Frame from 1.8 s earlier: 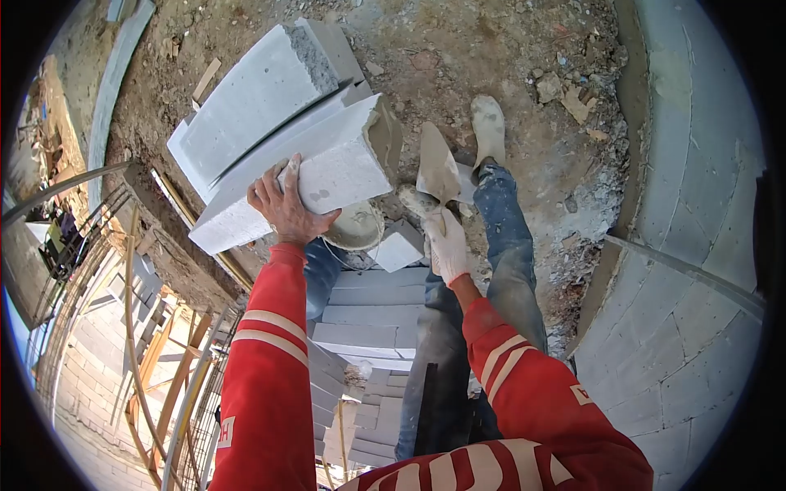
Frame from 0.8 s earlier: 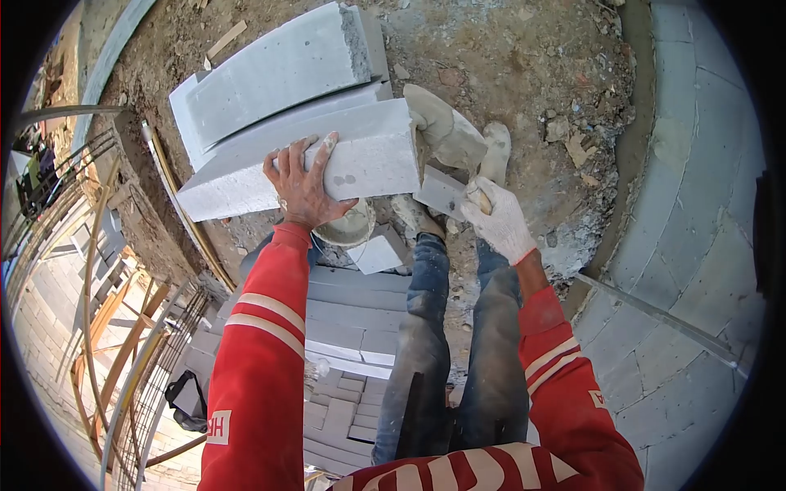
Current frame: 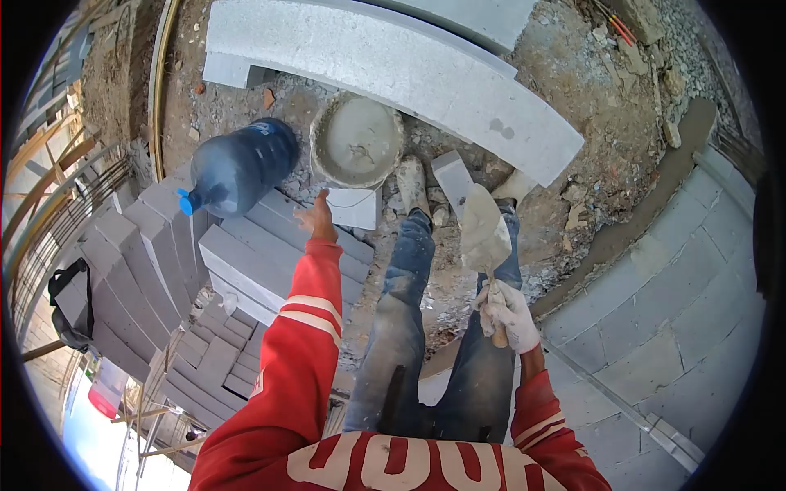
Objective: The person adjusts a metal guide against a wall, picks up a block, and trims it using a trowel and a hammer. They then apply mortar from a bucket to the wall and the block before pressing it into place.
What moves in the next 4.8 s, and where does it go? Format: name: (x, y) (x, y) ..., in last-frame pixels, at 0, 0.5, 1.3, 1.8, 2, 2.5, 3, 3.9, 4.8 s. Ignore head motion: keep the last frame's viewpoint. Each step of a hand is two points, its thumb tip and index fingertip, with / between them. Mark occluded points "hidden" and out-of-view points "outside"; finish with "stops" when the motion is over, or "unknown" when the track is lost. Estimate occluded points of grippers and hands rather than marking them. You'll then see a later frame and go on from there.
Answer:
steel trowel with wooden handle: (486, 249) (453, 245) (641, 323) (639, 320) (648, 282) (635, 189) (652, 192) hidden hidden
round mortar bucket: (357, 141) (358, 148) (571, 302) (651, 209) (659, 198) (645, 180) stops
left hand: (321, 192)/(296, 208) (312, 173)/(319, 181) (551, 349)/(545, 373) (659, 244)/(651, 245) (673, 226)/(665, 221) (652, 150)/(635, 128) (661, 128)/(648, 109) (745, 196)/(742, 163) (710, 137)/(687, 94)
right hand: (486, 307)/(483, 301) (438, 306)/(442, 304) (616, 363)/(617, 354) (625, 344)/(624, 340) (638, 304)/(633, 304) (632, 205)/(628, 207) (645, 222)/(642, 223) unknown

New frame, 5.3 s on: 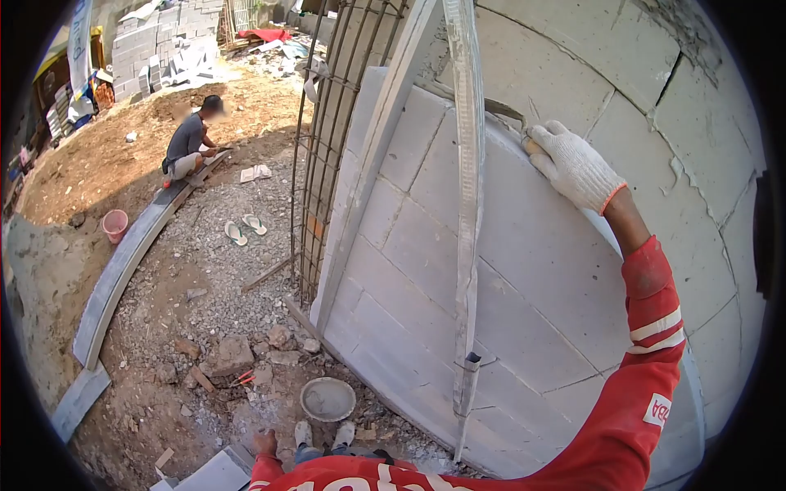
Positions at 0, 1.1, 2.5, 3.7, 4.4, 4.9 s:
steel trowel with wooden handle: (504, 114) (567, 135) (450, 79) (600, 308) (332, 398) (327, 398)
left hand: (271, 429)/(263, 428) (268, 431)/(265, 429) (262, 447)/(262, 448) (259, 429)/(255, 424) (301, 395)/(299, 399) (312, 372)/(309, 376)
right hand: (537, 153)/(538, 139) (598, 210)/(598, 182) (490, 110)/(490, 96) (584, 376)/(585, 365) (342, 404)/(346, 404) (333, 407)/(334, 411)

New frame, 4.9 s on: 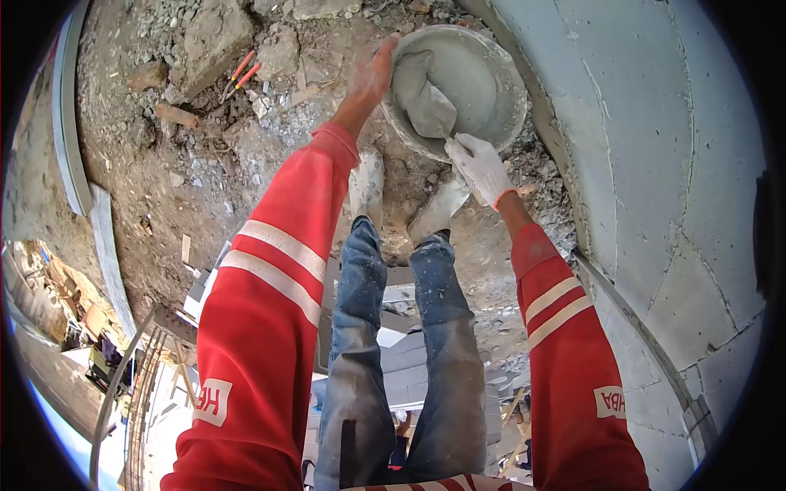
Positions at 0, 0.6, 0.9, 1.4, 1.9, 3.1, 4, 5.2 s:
steel trowel with wooden handle: (434, 114) (470, 128) hidden hidden hidden hidden hidden hidden
left hand: (397, 35)/(386, 44) (331, 53)/(312, 46) (315, 285)/(277, 250) (260, 284)/(219, 233) (154, 362)/(108, 283) (237, 282)/(219, 231) (120, 85)/(145, 69) (55, 124)/(78, 99)
right hand: (448, 148)/(449, 157) (494, 196)/(485, 187) unknown

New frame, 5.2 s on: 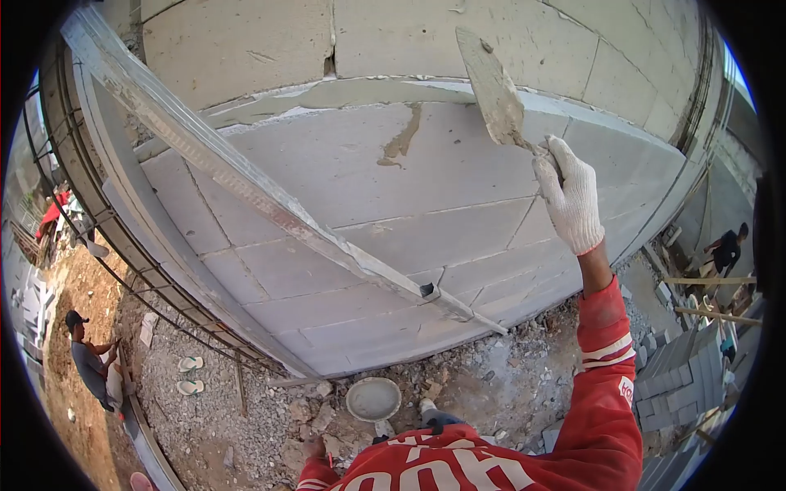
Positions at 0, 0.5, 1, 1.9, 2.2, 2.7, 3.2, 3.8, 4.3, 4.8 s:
steel trowel with wooden handle: (501, 108) (530, 209) (512, 107) (531, 149) (557, 160) (562, 142) (494, 350) (390, 392) (382, 407) (404, 389)
left hand: (320, 437)/(317, 439) (331, 433)/(331, 434) (339, 411)/(332, 411) (326, 420)/(324, 421) (332, 422)/(329, 426) (337, 428)/(333, 430) (353, 448)/(346, 449) (457, 484)/(453, 488) (483, 486)/(477, 490) (414, 484)/(409, 486)
right hand: (538, 161)/(544, 144) (575, 250)/(582, 247) (531, 166)/(545, 146) (568, 190)/(553, 209) (595, 216)/(599, 207) (602, 169)/(606, 180) (522, 365)/(526, 363) (405, 392)/(406, 388) (395, 403)/(397, 399) (438, 379)/(427, 372)

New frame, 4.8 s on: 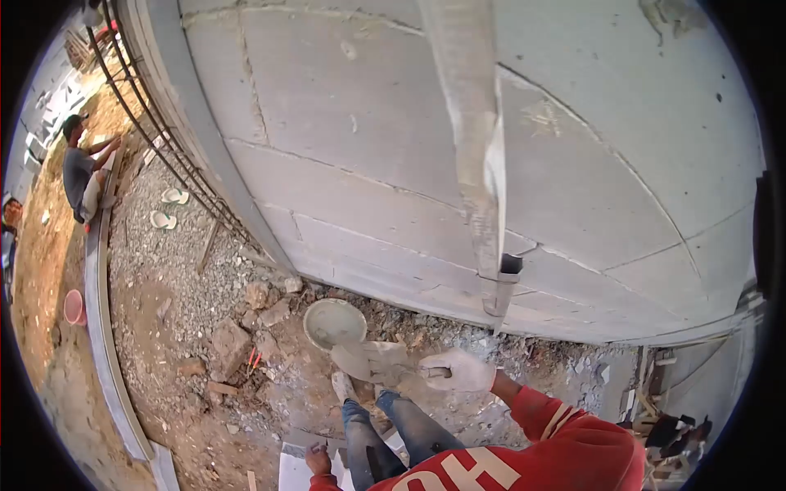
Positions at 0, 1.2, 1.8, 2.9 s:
steel trowel with wooden handle: (383, 363) (755, 214) hidden hidden
left hand: (321, 445)/(316, 443) (303, 381)/(304, 385) (315, 365)/(310, 360) (345, 358)/(342, 357)
right hand: (431, 377)/(423, 359) (739, 299)/(755, 273) unknown

